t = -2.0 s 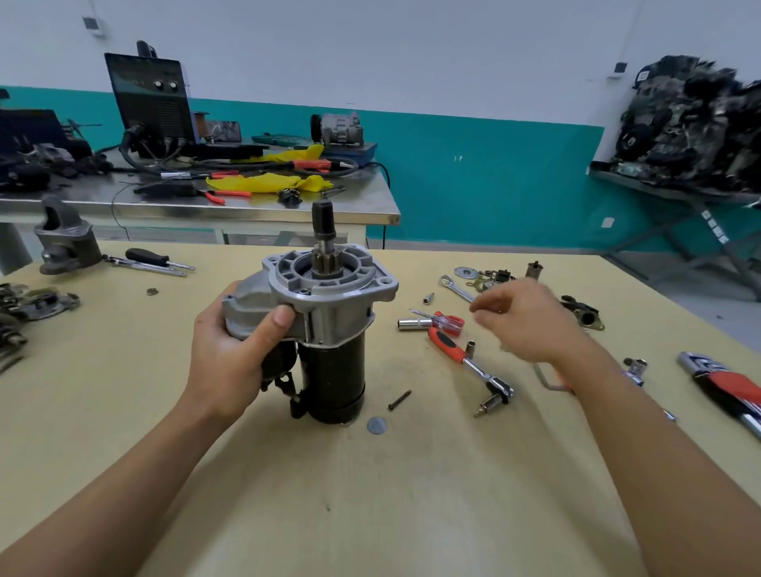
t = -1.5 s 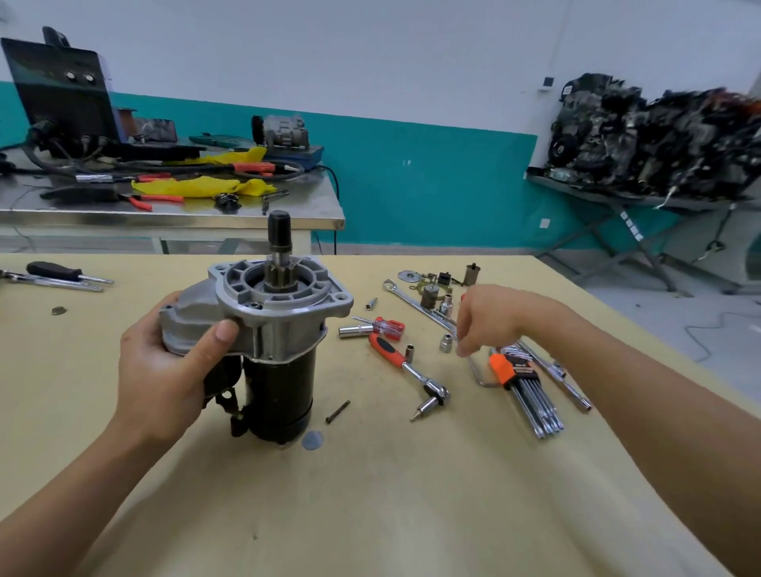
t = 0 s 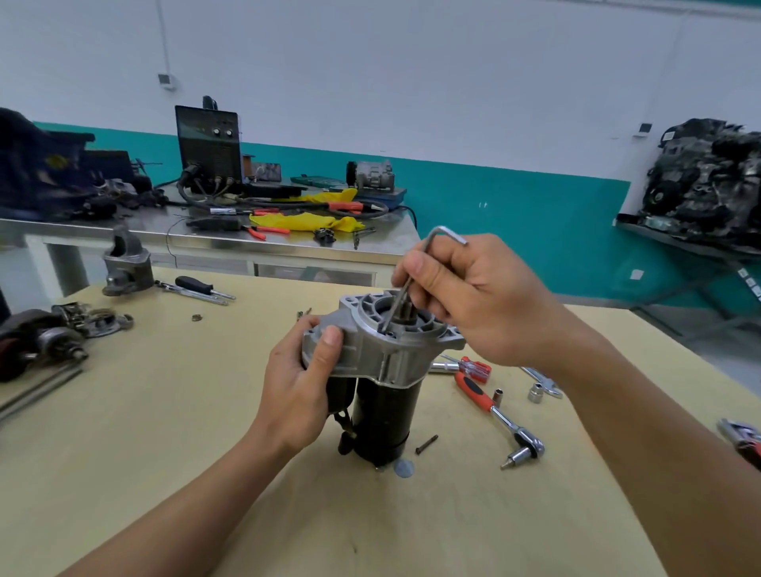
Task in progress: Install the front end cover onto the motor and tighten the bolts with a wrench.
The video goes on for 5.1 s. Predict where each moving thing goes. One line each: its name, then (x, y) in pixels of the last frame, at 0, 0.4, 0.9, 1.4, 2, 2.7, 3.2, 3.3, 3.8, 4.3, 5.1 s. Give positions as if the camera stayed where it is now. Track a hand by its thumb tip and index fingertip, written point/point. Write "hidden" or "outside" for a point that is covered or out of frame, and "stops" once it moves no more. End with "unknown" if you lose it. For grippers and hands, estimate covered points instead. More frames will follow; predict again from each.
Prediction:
silver L-shaped hex key: (408, 281) (411, 279) (402, 273) (413, 270) (435, 377) (446, 369) (452, 363) (506, 330) (410, 260) (395, 273) (395, 267)
left hand: (334, 327)/(354, 332) (338, 326)/(356, 332) (340, 325)/(355, 331) (380, 387)/(358, 307) (371, 388)/(360, 323) (368, 384)/(368, 335) (368, 382)/(366, 327) (369, 383)/(367, 323) (372, 385)/(368, 323) (375, 380)/(368, 318) (360, 357)/(365, 325)
right hand: (403, 257)/(394, 288) (402, 251)/(398, 287) (376, 252)/(381, 276) (403, 255)/(399, 293) (362, 434)/(405, 367) (364, 421)/(377, 366) (428, 385)/(414, 369) (497, 343)/(474, 349) (395, 238)/(390, 276) (376, 256)/(389, 294) (367, 264)/(380, 272)

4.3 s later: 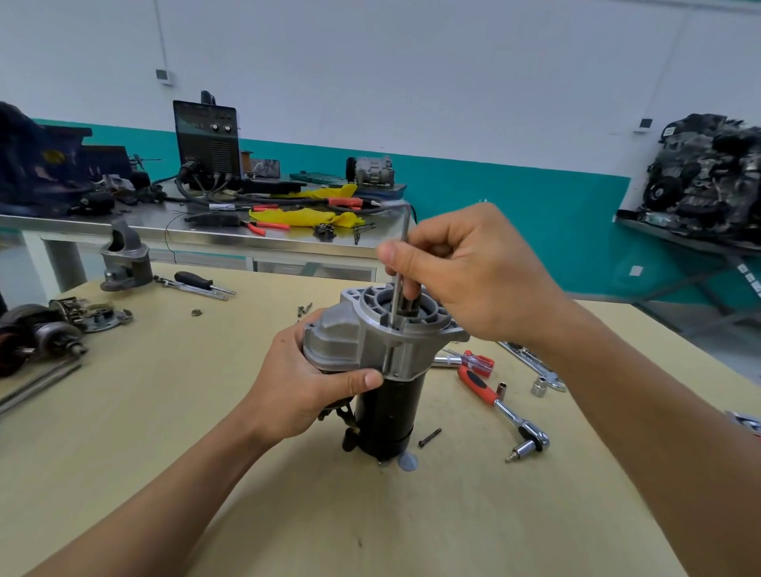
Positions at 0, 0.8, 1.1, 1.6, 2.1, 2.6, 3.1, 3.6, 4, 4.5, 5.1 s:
silver L-shaped hex key: (400, 262) (400, 255) (397, 255) (400, 260) (398, 262) (405, 258) (411, 262) (491, 373) (407, 400) (433, 373) (427, 382)
left hand: (378, 372)/(371, 310) (363, 349)/(367, 317) (363, 348)/(361, 313) (367, 353)/(357, 320) (369, 353)/(353, 323) (372, 357)/(355, 328) (372, 361)/(355, 326) (371, 353)/(362, 316) (364, 341)/(360, 315) (373, 332)/(370, 316) (374, 365)/(355, 320)
right hand: (380, 244)/(393, 283) (371, 253)/(384, 260) (385, 244)/(386, 262) (381, 247)/(390, 259) (380, 255)/(396, 282) (388, 237)/(387, 262) (383, 243)/(388, 270) (442, 363)/(447, 376) (345, 414)/(377, 353) (373, 378)/(381, 345) (366, 391)/(382, 348)

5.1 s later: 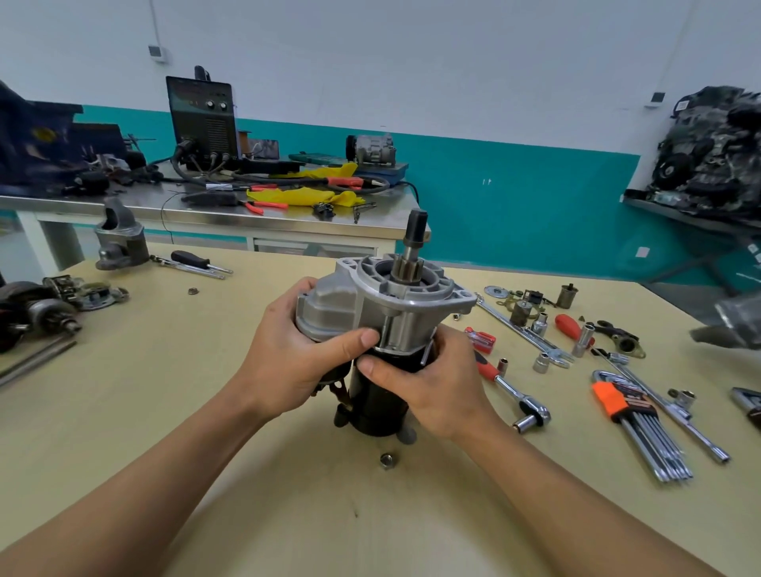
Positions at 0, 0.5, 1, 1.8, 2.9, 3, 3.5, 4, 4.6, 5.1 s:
silver L-shaped hex key: (426, 355) (434, 292) (446, 193) (429, 227) (423, 229) (426, 224) (410, 222) (421, 228) (412, 220) (417, 225)
left hand: (370, 336)/(352, 292) (372, 337)/(354, 295) (371, 335)/(352, 297) (371, 338)/(349, 300) (390, 339)/(357, 292) (390, 339)/(354, 295) (364, 322)/(350, 298) (373, 350)/(355, 292) stops
right hand: (363, 363)/(379, 321) (485, 338)/(460, 349) (424, 126)/(413, 221) (404, 199)/(413, 246) (392, 214)/(404, 254) (391, 211)/(404, 252) (399, 201)/(390, 237) (412, 220)/(404, 247) (400, 212)/(405, 249) (408, 213)/(407, 249)

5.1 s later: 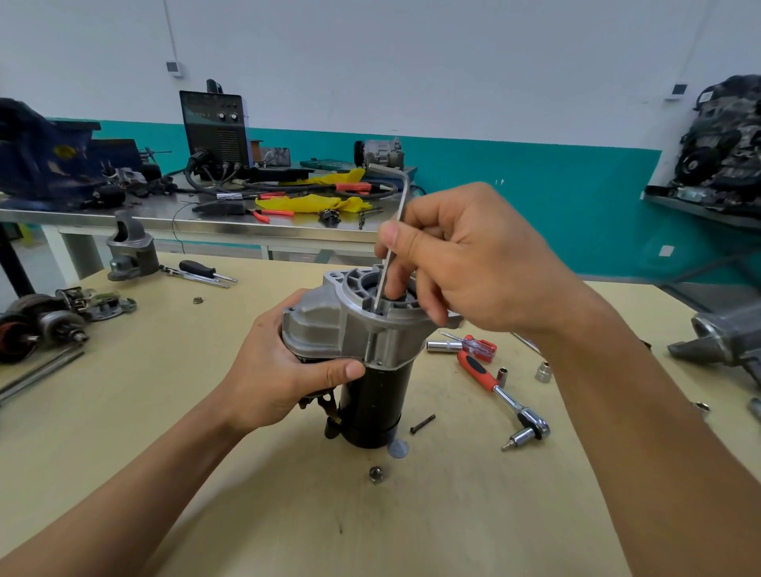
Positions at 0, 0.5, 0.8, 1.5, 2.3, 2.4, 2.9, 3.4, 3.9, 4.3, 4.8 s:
silver L-shaped hex key: (394, 237) (388, 239) (395, 242) (394, 242) (401, 243) (402, 240) (420, 238) (401, 243) (409, 257) (399, 237) (478, 224)
left hand: (358, 364)/(349, 298) (359, 363)/(348, 297) (360, 365)/(350, 301) (329, 310)/(332, 312) (338, 326)/(333, 311) (341, 324)/(335, 310) (348, 326)/(340, 309) (345, 325)/(337, 309) (351, 326)/(342, 308) (344, 329)/(337, 310) (320, 327)/(329, 305)
right hand: (385, 226)/(384, 262) (365, 227)/(390, 265) (379, 221)/(374, 251) (377, 220)/(369, 220) (397, 183)/(386, 191) (372, 171)/(375, 185) (416, 153)/(412, 184) (398, 174)/(419, 188) (388, 159)/(418, 213) (382, 210)/(382, 247) (481, 193)/(455, 220)

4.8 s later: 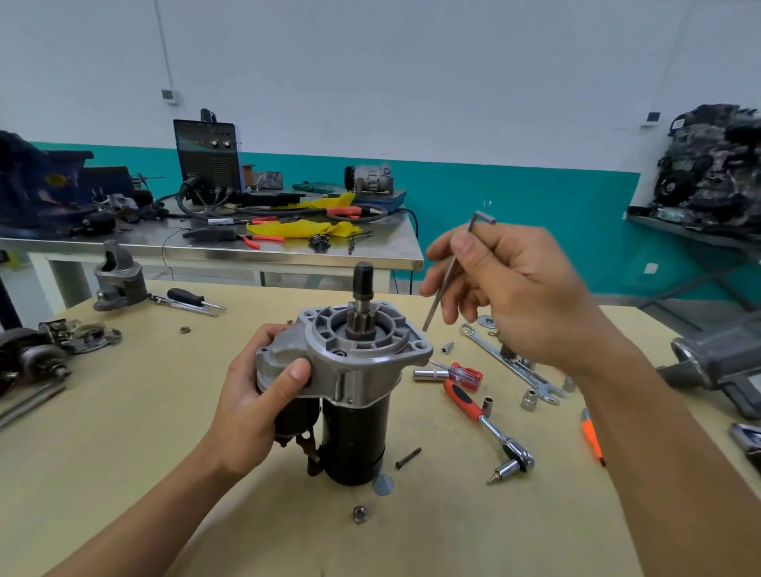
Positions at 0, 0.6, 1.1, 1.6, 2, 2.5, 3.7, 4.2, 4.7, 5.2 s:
silver L-shaped hex key: (452, 267) (426, 258) (399, 272) (390, 282) (385, 291) (383, 283) (396, 293) (419, 295) (462, 223) (408, 261)
left hand: (302, 366)/(312, 341) (283, 299)/(333, 307) (302, 297)/(358, 317) (302, 299)/(355, 317) (307, 293)/(358, 312) (307, 300)/(359, 315) (309, 297)/(359, 316) (308, 301)/(345, 341) (322, 317)/(348, 341) (328, 325)/(349, 337)
right hand: (454, 237)/(430, 264) (424, 225)/(404, 236) (400, 231)/(379, 256) (388, 242)/(367, 268) (375, 258)/(361, 286) (364, 263)/(364, 276) (379, 264)/(383, 274) (407, 286)/(387, 293) (476, 199)/(455, 209) (417, 242)/(399, 250)

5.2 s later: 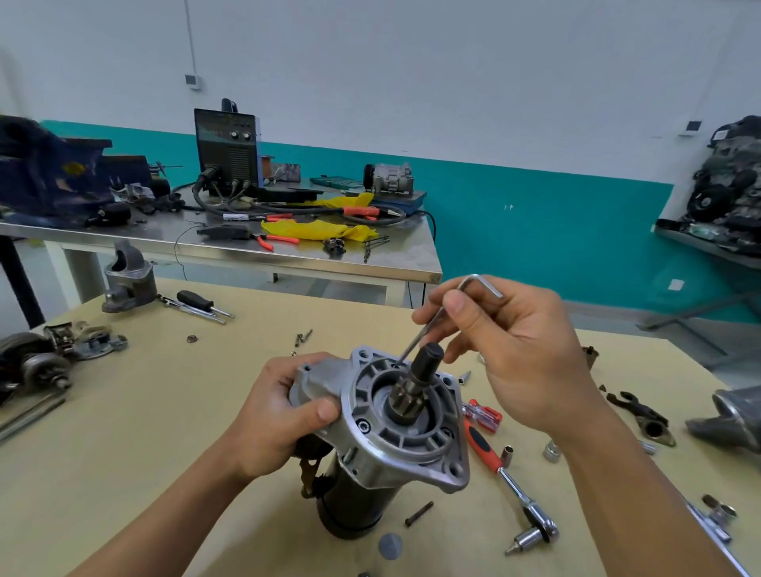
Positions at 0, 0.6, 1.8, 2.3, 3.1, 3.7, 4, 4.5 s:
starter motor with silver end cover: (373, 443) (374, 437) (372, 436) (372, 436) (372, 435) (369, 438) (365, 439) (356, 437)
silver L-shaped hex key: (438, 314) (430, 315) (423, 313) (424, 316) (423, 324) (552, 330) (455, 494) (441, 500)
left hand: (343, 385)/(364, 383) (341, 385)/(363, 379) (341, 382)/(366, 378) (342, 385)/(366, 382) (342, 385)/(365, 382) (340, 391)/(357, 385) (350, 411)/(352, 386) (365, 425)/(325, 386)
right hand: (448, 293)/(428, 300) (435, 296)/(414, 299) (411, 309)/(406, 309) (409, 311)/(415, 310) (415, 309)/(410, 307) (557, 290)/(536, 313) (435, 528)/(415, 502) (418, 509)/(430, 513)

